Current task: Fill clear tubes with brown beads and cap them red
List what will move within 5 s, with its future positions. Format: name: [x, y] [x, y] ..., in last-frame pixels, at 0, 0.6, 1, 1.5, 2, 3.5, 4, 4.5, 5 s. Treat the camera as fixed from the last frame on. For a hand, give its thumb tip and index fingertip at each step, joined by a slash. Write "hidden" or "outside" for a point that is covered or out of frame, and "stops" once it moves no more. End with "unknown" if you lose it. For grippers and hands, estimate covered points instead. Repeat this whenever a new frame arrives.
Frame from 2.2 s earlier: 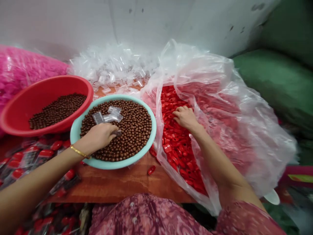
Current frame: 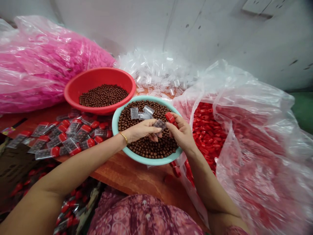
clear plastic tube: [159, 125] [159, 125] [157, 119] [155, 124] [159, 128] hidden hidden hidden hidden
clear plastic tube: [134, 113] [134, 113] [134, 113] [134, 113] [134, 113] [134, 113] [136, 113] [140, 130] [156, 124]
red cap: [170, 117] [170, 119] [167, 114] [160, 119] [164, 125] hidden hidden hidden hidden
red cap: hidden hidden hidden hidden hidden hidden [215, 156] [227, 156] [231, 154]
left hand: [164, 130]/[161, 130] [163, 131]/[162, 130] [161, 125]/[160, 124] [160, 129]/[158, 126] [164, 135]/[159, 133] [98, 135]/[100, 131] [139, 111]/[130, 112] [136, 131]/[134, 133] [158, 130]/[159, 126]
right hand: [166, 122]/[165, 115] [164, 126]/[164, 124] [166, 113]/[165, 116] [162, 122]/[155, 115] [168, 119]/[160, 118] [204, 148]/[205, 148] [207, 153]/[209, 152] [216, 153]/[219, 154] [219, 152]/[220, 150]

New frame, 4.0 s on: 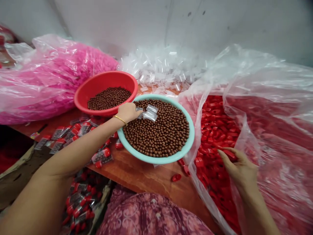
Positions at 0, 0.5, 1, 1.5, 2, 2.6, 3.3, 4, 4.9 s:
clear plastic tube: [139, 113] [144, 130] [160, 122] [156, 126] [160, 128] [156, 124] [160, 126] [162, 138] hidden
red cap: [229, 154] [243, 154] [247, 151] [193, 130] [182, 125] [171, 119] [164, 123] [165, 137] hidden
left hand: [142, 111]/[134, 112] [140, 130]/[138, 132] [162, 128]/[163, 124] [161, 131]/[159, 127] [164, 135]/[165, 128] [162, 128]/[161, 127] [167, 131]/[163, 129] [162, 142]/[160, 140] unknown
right hand: [219, 150]/[222, 149] [229, 150]/[233, 151] [231, 150]/[233, 147] [192, 130]/[186, 131] unknown

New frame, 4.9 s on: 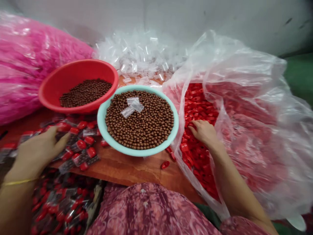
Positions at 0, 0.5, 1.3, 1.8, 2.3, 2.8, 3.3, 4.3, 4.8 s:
clear plastic tube: [128, 112] [128, 112] [140, 110] [149, 109] [147, 113] [146, 122] [146, 114] [148, 127] [134, 124]
red cap: hidden [205, 117] [179, 114] [165, 109] [150, 107] [148, 119] [148, 108] [152, 125] [141, 122]
right hand: [190, 126]/[190, 124] [207, 114]/[201, 115] [182, 110]/[174, 112] [166, 102]/[158, 109] [151, 109]/[145, 104] [151, 120]/[142, 113] [150, 110]/[144, 103] [155, 95]/[141, 97] [175, 88]/[158, 90]

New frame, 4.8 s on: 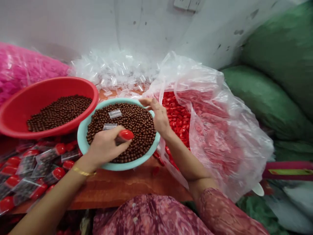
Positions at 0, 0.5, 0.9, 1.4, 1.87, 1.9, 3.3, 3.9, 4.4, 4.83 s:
clear plastic tube: [110, 127] [110, 127] [114, 127] [124, 136] [124, 136] [125, 134] [131, 125] [133, 128] [129, 124] [128, 129]
red cap: hidden hidden hidden hidden hidden hidden [153, 114] [136, 117] [137, 115] [132, 125]
left hand: [125, 139]/[121, 140] [69, 148]/[65, 145] [115, 127]/[106, 125] [121, 130]/[118, 132] [122, 132]/[126, 133] [122, 132]/[124, 132] [135, 132]/[135, 126] [131, 135]/[133, 133] [128, 131]/[130, 129] [133, 135]/[135, 127]
right hand: [151, 101]/[138, 103] [176, 132]/[178, 131] [173, 129]/[177, 127] [173, 130]/[175, 130] [176, 134]/[175, 129] [176, 134]/[175, 128] [151, 117]/[149, 116] [132, 124]/[132, 121] [132, 119]/[134, 120] [128, 122]/[127, 131]

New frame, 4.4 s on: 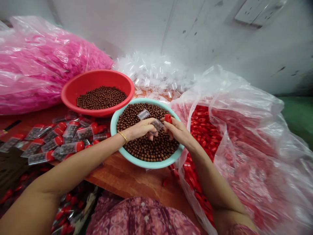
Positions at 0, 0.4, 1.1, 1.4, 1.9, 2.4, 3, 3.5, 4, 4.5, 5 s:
clear plastic tube: [157, 125] [154, 129] [153, 125] [155, 134] [150, 137] hidden hidden hidden hidden hidden hidden
clear plastic tube: [144, 115] [144, 115] [144, 115] [144, 115] [144, 115] [144, 115] [141, 121] [153, 121] [157, 125] [153, 129] [151, 135]
red cap: [168, 118] [160, 126] [158, 122] [161, 132] [155, 136] hidden hidden hidden hidden hidden hidden
red cap: hidden hidden hidden hidden hidden hidden [212, 142] [202, 133] [165, 118] [155, 123] [154, 131]
left hand: [155, 131]/[158, 130] [158, 136]/[162, 130] [155, 130]/[153, 130] [157, 140]/[155, 137] [151, 139]/[147, 137] [97, 133]/[98, 130] [142, 122]/[138, 120] [153, 125]/[153, 124] [158, 131]/[161, 126] [155, 133]/[155, 127] [149, 134]/[150, 133]
right hand: [163, 121]/[162, 122] [161, 123]/[153, 130] unknown

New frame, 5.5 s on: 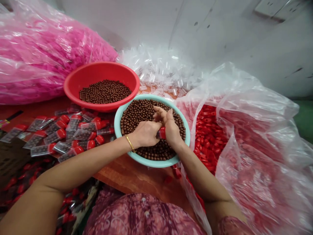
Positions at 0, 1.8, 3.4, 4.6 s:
bunch of clear plastic tubes: hidden hidden [163, 108] [159, 116]

